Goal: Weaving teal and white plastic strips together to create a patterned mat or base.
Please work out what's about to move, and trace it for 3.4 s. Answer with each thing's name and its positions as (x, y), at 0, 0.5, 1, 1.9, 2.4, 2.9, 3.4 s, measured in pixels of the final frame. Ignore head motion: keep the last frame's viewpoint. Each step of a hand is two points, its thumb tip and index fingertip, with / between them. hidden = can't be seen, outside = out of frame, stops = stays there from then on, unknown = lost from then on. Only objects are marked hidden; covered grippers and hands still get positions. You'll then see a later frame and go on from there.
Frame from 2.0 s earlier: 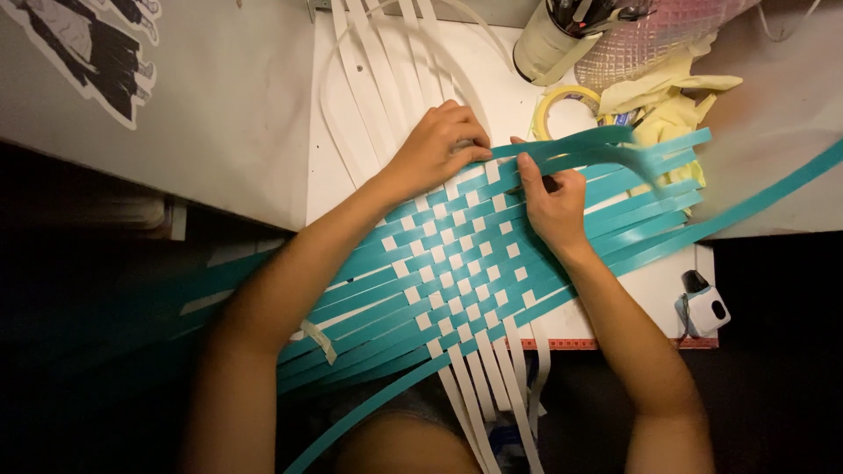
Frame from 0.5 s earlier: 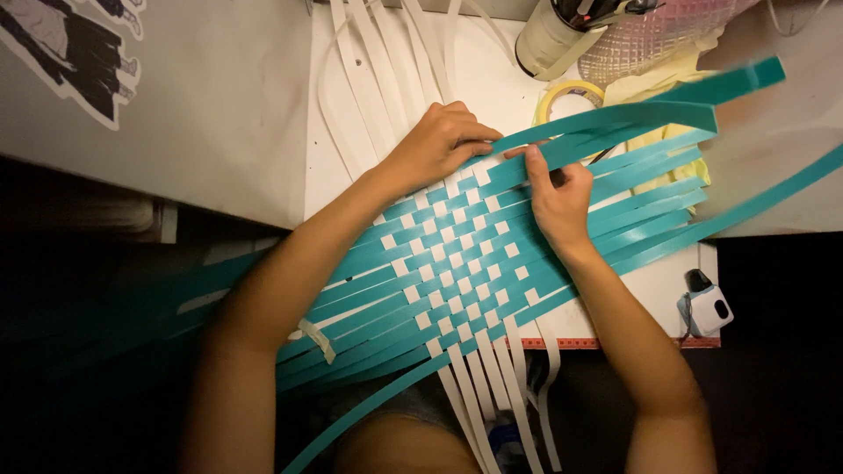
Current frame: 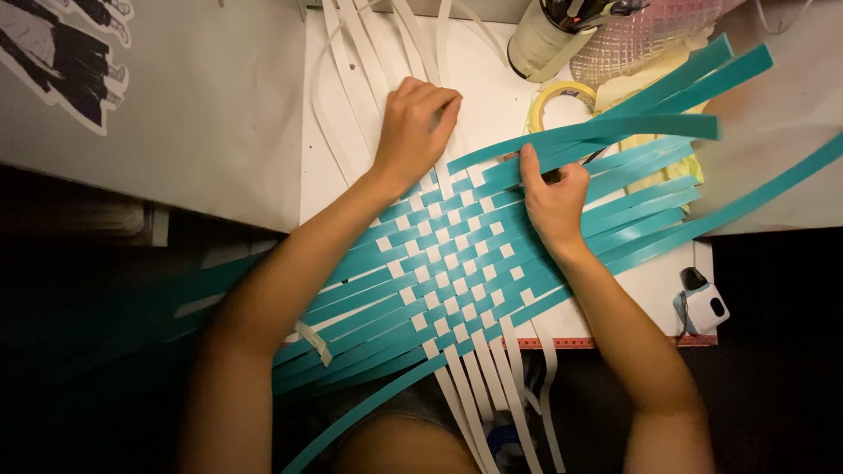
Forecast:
white plastic strip: (441, 66) (445, 92) (511, 162) (527, 150) (548, 152) (560, 137) (552, 133)
teal plastic strip: (553, 136) (553, 136) (553, 136) (564, 118) (586, 95) (598, 83) (603, 82)
teal plastic strip: (580, 142) (578, 143) (577, 144) (584, 132) (598, 119) (562, 106) (573, 84)
left hand: (457, 104)/(462, 103) (469, 113)/(458, 63) (485, 133)/(502, 130) (480, 140)/(514, 132) (480, 136)/(515, 124) (483, 127)/(511, 113) (487, 124)/(513, 108)
right hand: (527, 147)/(545, 192) (527, 148)/(539, 189) (530, 143)/(543, 200) (525, 144)/(525, 176) (525, 148)/(516, 144) (551, 149)/(531, 151) (550, 157)/(520, 163)

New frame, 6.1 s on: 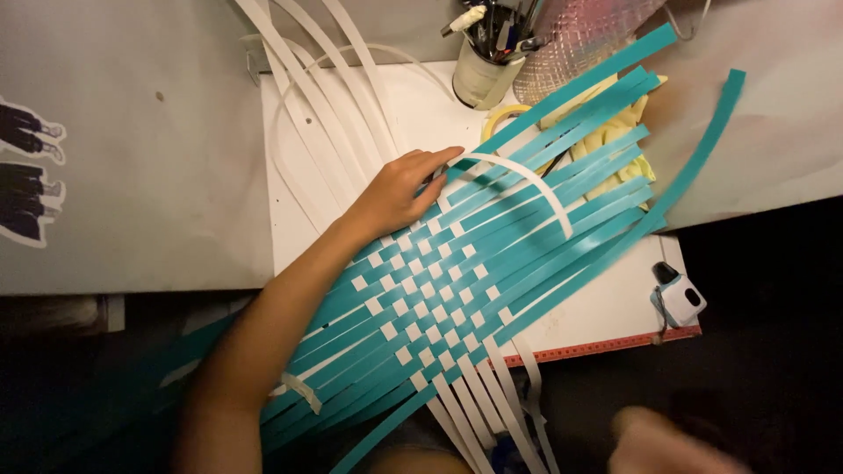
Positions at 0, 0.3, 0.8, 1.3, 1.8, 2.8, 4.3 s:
small white and blue device with lanyard: (680, 298) (680, 298) (672, 295) (682, 301) (686, 297) (596, 294) (532, 434)
right hand: (738, 407)/(709, 410) (663, 295)/(698, 269) (651, 295)/(686, 271) (663, 295)/(696, 278) (656, 295)/(697, 280) (639, 311)/(657, 301) (532, 468)/(528, 457)

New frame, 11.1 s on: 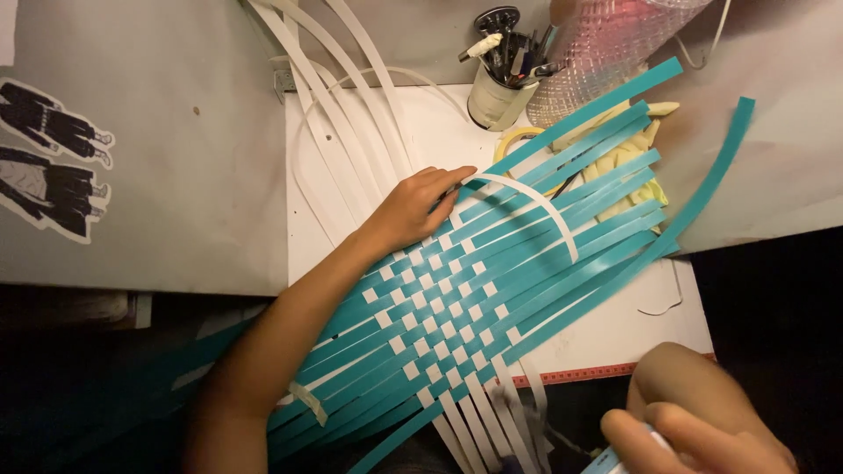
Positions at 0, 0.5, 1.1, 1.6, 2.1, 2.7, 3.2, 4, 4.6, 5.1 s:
small white and blue device with lanyard: hidden hidden (615, 455) (614, 452) (611, 446) (633, 400) (628, 217) (566, 225) (572, 231) (677, 117)
white plastic strip: (527, 190) (527, 188) (528, 190) (529, 189) (528, 187) (527, 187) (526, 188) (527, 181) (532, 173) (536, 173)

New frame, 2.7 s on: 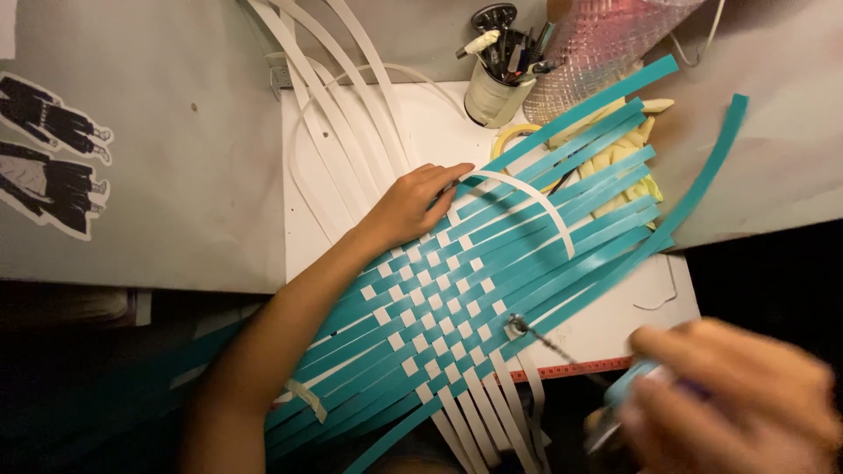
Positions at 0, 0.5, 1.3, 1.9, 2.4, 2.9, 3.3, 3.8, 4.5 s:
small white and blue device with lanyard: (632, 398) (625, 215) (563, 223) (569, 229) (674, 115) (657, 111) (643, 109) (627, 105) (627, 105)
white plastic strip: (524, 186) (523, 186) (524, 180) (529, 171) (533, 172) (532, 176) (533, 179) (530, 175) (464, 158)
left hand: (455, 194)/(473, 167) (455, 192)/(474, 168) (450, 185)/(472, 164) (451, 190)/(470, 160) (456, 193)/(473, 162) (455, 194)/(472, 163) (456, 193)/(472, 164) (449, 189)/(468, 165) (451, 180)/(447, 178)
right hand: (622, 397)/(643, 400) (603, 216)/(607, 200) (550, 235)/(559, 208) (556, 255)/(580, 214) (651, 134)/(678, 79) (647, 99)/(639, 91) (638, 120)/(600, 104) (584, 172)/(569, 140) (556, 142)/(580, 115)

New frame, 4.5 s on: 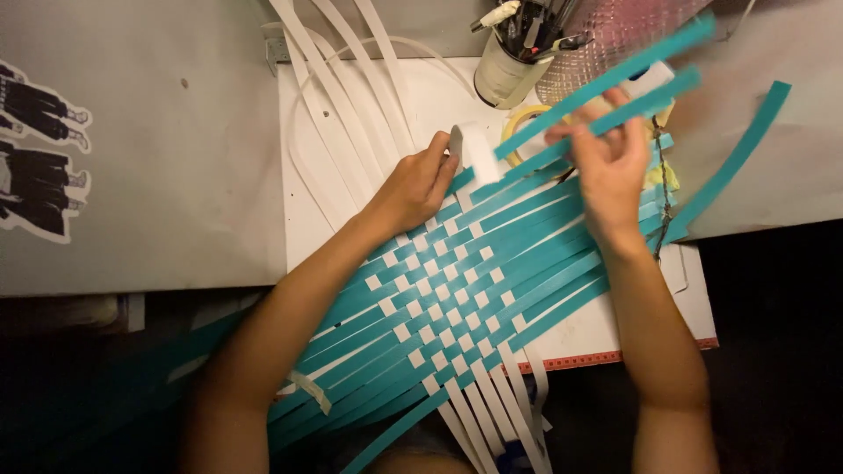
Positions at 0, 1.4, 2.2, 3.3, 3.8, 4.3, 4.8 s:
white plastic strip: (473, 138) (478, 113) (452, 93) (490, 118) (460, 123) (464, 202) (414, 162)
teal plastic strip: (580, 137) (550, 136) (555, 152) (555, 152) (555, 152) (555, 152) (541, 152)
left hand: (458, 162)/(454, 159) (435, 148)/(442, 106) (430, 152)/(440, 100) (443, 152)/(445, 152) (442, 146)/(442, 153) (465, 174)/(465, 153) (425, 147)/(429, 124)
right hand: (572, 122)/(599, 92) (505, 210)/(503, 200) (477, 276)/(468, 264) (471, 237)/(462, 234) (475, 221)/(467, 217) (532, 186)/(542, 154) (535, 172)/(528, 150)

